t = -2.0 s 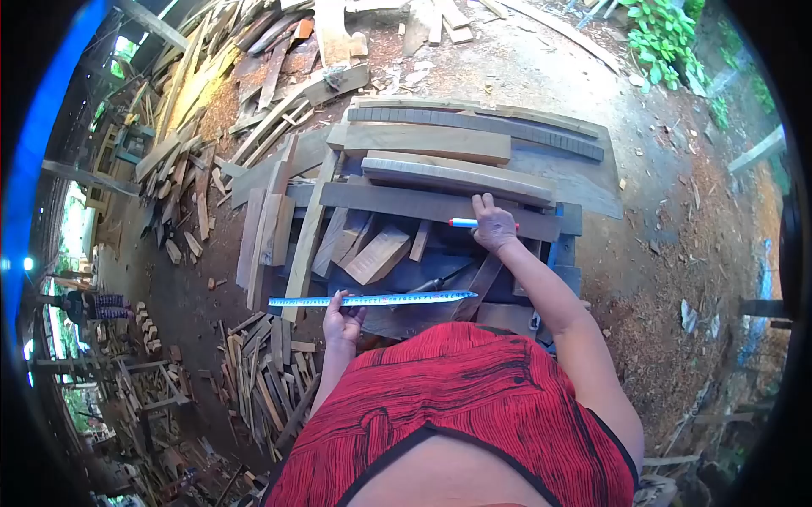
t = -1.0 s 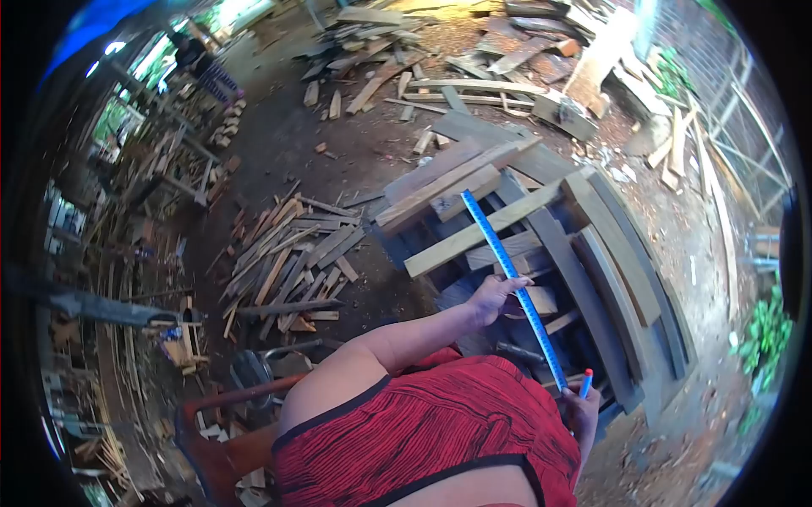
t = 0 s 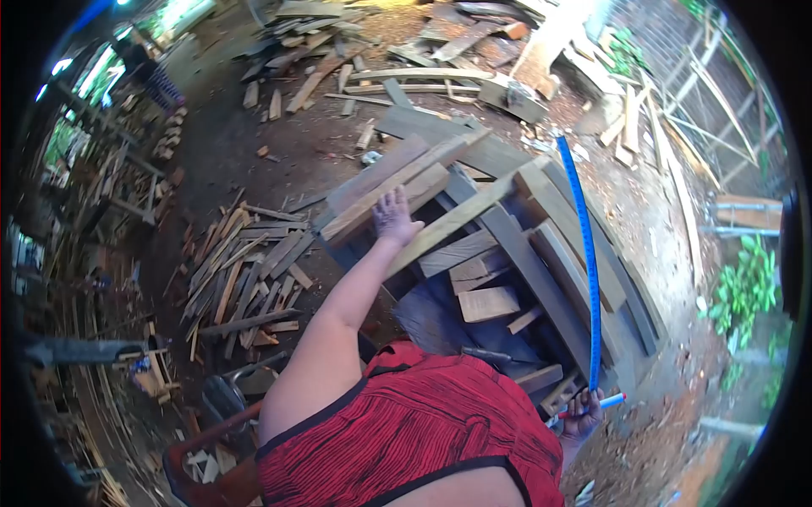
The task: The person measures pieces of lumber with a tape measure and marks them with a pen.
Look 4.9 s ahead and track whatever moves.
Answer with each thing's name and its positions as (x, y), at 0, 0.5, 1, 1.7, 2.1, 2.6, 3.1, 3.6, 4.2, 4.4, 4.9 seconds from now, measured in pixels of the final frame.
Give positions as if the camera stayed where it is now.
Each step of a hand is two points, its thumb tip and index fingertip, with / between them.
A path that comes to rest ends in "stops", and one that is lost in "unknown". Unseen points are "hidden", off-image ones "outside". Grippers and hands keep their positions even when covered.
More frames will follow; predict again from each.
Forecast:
blue tape measure: (591, 260) (590, 272) (587, 258) (576, 250) (576, 251) (574, 251) (574, 253) (575, 253) (568, 248) (557, 251) (569, 264)
white and blue marker pen with red ends: (591, 407) (587, 416) (586, 407) (589, 393) (586, 394) (585, 393) (585, 394) (585, 394) (584, 388) (583, 388) (589, 393)
short pale wooden block: (416, 194) (416, 193) (432, 216) (444, 261) (449, 263) (473, 286) (470, 281) (478, 300) (470, 302) (476, 305) (479, 301)
left hand: (422, 226)/(402, 185) (397, 216)/(389, 198) (400, 215)/(407, 218) (419, 274)/(419, 271) (425, 289)/(426, 272) (433, 303)/(443, 276) (435, 300)/(440, 268) (443, 297)/(448, 279) (439, 295)/(435, 283) (443, 303)/(439, 292) (445, 296)/(449, 275)
right hand: (595, 393)/(595, 390) (590, 403)/(589, 397) (589, 395)/(588, 390) (591, 381)/(590, 375) (588, 382)/(588, 375) (587, 382)/(586, 375) (587, 382)/(585, 375) (586, 383)/(587, 375) (585, 376)/(583, 368) (583, 376)/(581, 369) (592, 384)/(591, 376)

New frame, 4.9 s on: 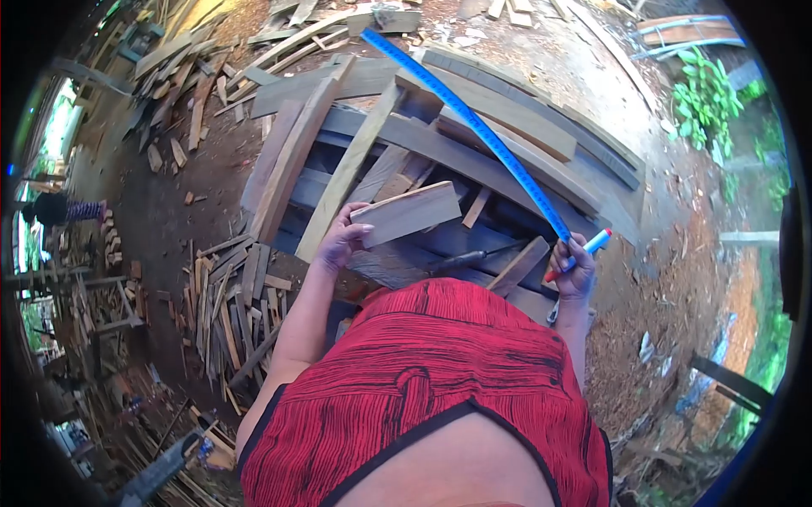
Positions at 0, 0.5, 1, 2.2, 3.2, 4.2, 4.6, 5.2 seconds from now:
blue tape measure: (482, 131) (474, 137) (475, 141) (448, 128) (447, 123) (461, 126) stops
white and blue marker pen with red ends: (579, 255) (574, 258) (573, 265) (565, 242) stops
short pale wooden block: (406, 214) (403, 206) (402, 203) (312, 189) (235, 190) (293, 168) (310, 197) (187, 226)
left hand: (370, 228)/(368, 206) (347, 204)/(342, 200) (338, 189)/(319, 164) (284, 215)/(330, 198) (229, 228)/(262, 189) (303, 233)/(285, 186) (289, 241)/(338, 215) (185, 260)/(194, 216)
right hand: (577, 244)/(571, 236) (570, 244)/(564, 237) (569, 250)/(563, 244) (558, 228)/(553, 222) (557, 221)/(550, 213) stops

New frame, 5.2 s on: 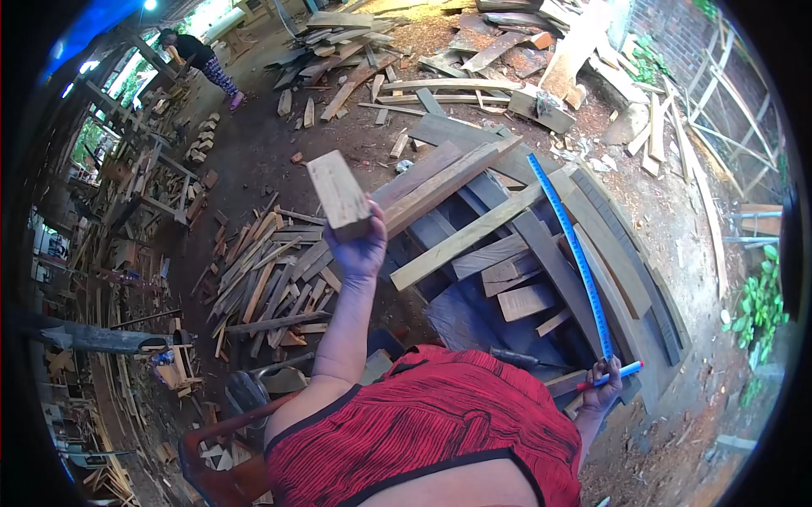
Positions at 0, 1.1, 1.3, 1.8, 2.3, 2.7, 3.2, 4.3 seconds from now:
blue tape measure: (579, 253) (558, 248) (548, 255) (552, 266) (594, 279) (593, 292) (546, 318) (519, 340)
white and blue marker pen with red ends: (610, 376) (605, 370) (598, 372) (599, 377) (611, 398) (607, 405) (600, 411) (573, 429)
short pale wooden block: (340, 194) (358, 197) (364, 198) stops
left hand: (323, 220)/(355, 192) (425, 196)/(435, 194) (456, 249)/(480, 204) (470, 482)/(488, 465) (512, 495)/outside outside (509, 338)/(536, 286) (450, 256)/(451, 252)
right hand: (613, 362)/(611, 355) (606, 357)/(603, 351) (600, 358)/(597, 352) (601, 365)/(597, 357) (616, 387)/(613, 380) (613, 395)/(611, 387) (593, 404)/(592, 398) (568, 423)/(568, 418)

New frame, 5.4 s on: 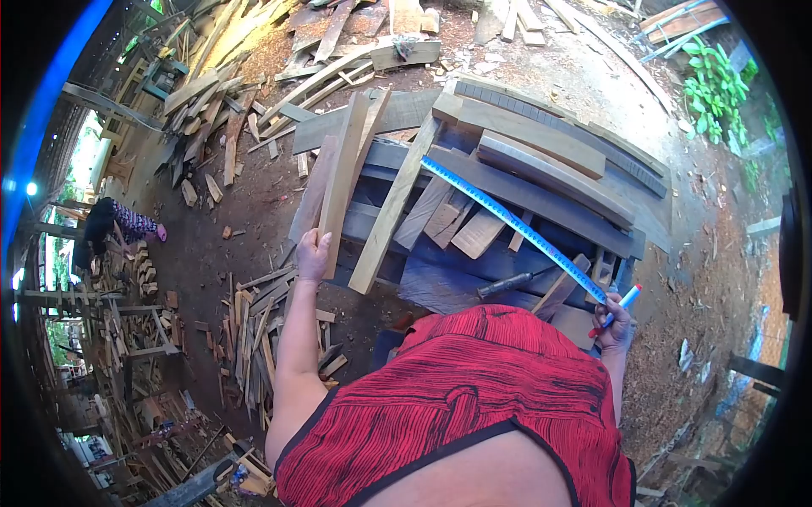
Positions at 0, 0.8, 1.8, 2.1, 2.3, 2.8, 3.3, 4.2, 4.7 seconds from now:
blue tape measure: (520, 227) (514, 222) (494, 189) (538, 110) (547, 106) (551, 218) (532, 247) (539, 250) (546, 254)
white and blue marker pen with red ends: (615, 312) (610, 310) (606, 269) (654, 257) (671, 268) (656, 310) (636, 310) (634, 306) (638, 301)
long pale yellowish wooden slat: (393, 203) (401, 189) (287, 138) (291, 103) (452, 181) (530, 269) (516, 274) (546, 256) (547, 261)
tan wooden plank: (343, 181) (373, 189) stops
left hand: (330, 234)/(322, 236) (389, 253)/(366, 235) (271, 248)/(247, 233) (277, 257)/(245, 245) (366, 270)/(349, 242) (459, 278)/(472, 253) (434, 264)/(400, 232) (433, 209)/(439, 204) (449, 210)/(450, 206)
right hand: (611, 302)/(607, 296) (605, 295)/(601, 291) (600, 255)/(596, 252) (653, 244)/(646, 244) (669, 257)/(661, 258) (653, 299)/(649, 296) (631, 301)/(626, 300) stops

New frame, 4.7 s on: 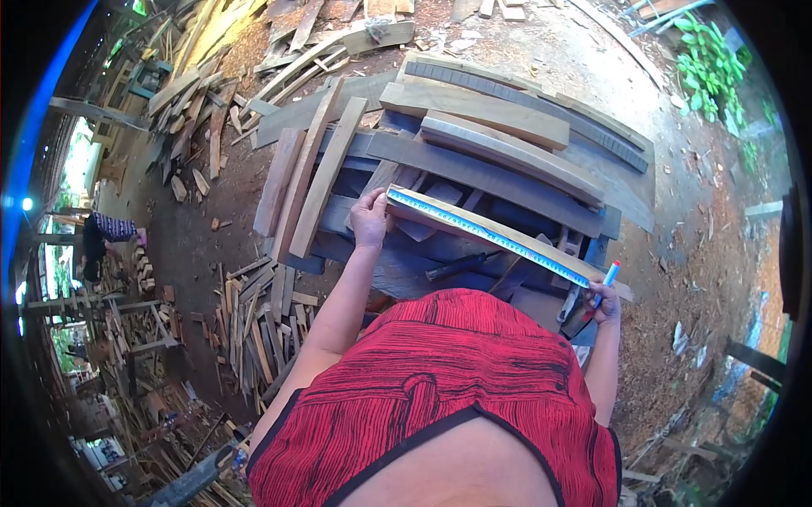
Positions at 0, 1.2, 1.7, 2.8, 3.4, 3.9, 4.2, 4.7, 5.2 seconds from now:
blue tape measure: (490, 234) (500, 235) (510, 238) (493, 232) (493, 233) (505, 242) (504, 240) (517, 240) (522, 242)
white and blue marker pen with red ends: (604, 286) (594, 266) (595, 274) (590, 276) (591, 275) (590, 276) (589, 276) (622, 283) (625, 277)
left hand: (384, 194)/(386, 190) (394, 193)/(392, 194) (396, 193)/(392, 194) (392, 195)/(388, 197) (391, 195)/(388, 196) (459, 221)/(451, 198) (536, 281)/(556, 262) stops
right hand: (593, 284)/(593, 283) (581, 271)/(594, 273) (586, 276)/(593, 279) (582, 275)/(586, 275) (583, 275)/(587, 269) (584, 276)/(589, 273) (582, 277)/(588, 277) (613, 270)/(608, 276) (634, 265)/(619, 269)

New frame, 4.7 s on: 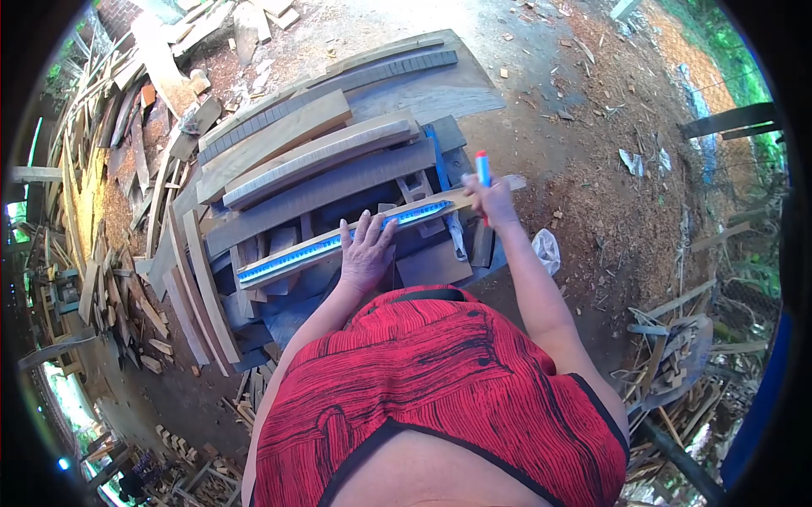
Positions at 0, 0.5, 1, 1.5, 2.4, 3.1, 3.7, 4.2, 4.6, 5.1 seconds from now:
blue tape measure: (343, 237) (348, 235) hidden hidden (329, 243) (357, 177) (348, 156) (232, 35) (174, 178) (167, 207)
white and blue marker pen with red ends: (483, 185) (484, 176) (482, 179) (483, 181) (442, 206) (503, 196) (491, 207) (433, 208) (326, 243) (277, 274)
long pale yellowish wooden slat: (379, 222) (379, 222) (379, 222) (379, 222) (379, 222) (353, 229) (340, 233) (281, 249) (183, 297) (199, 302)
right hand: (462, 182)/(465, 190) (483, 158)/(473, 174) (469, 172)/(476, 179) (469, 174)/(474, 180) (438, 212)/(433, 197) (481, 201)/(483, 196) (473, 202)/(473, 194) (417, 190)/(412, 188) (310, 227)/(307, 228) (262, 261)/(264, 259)

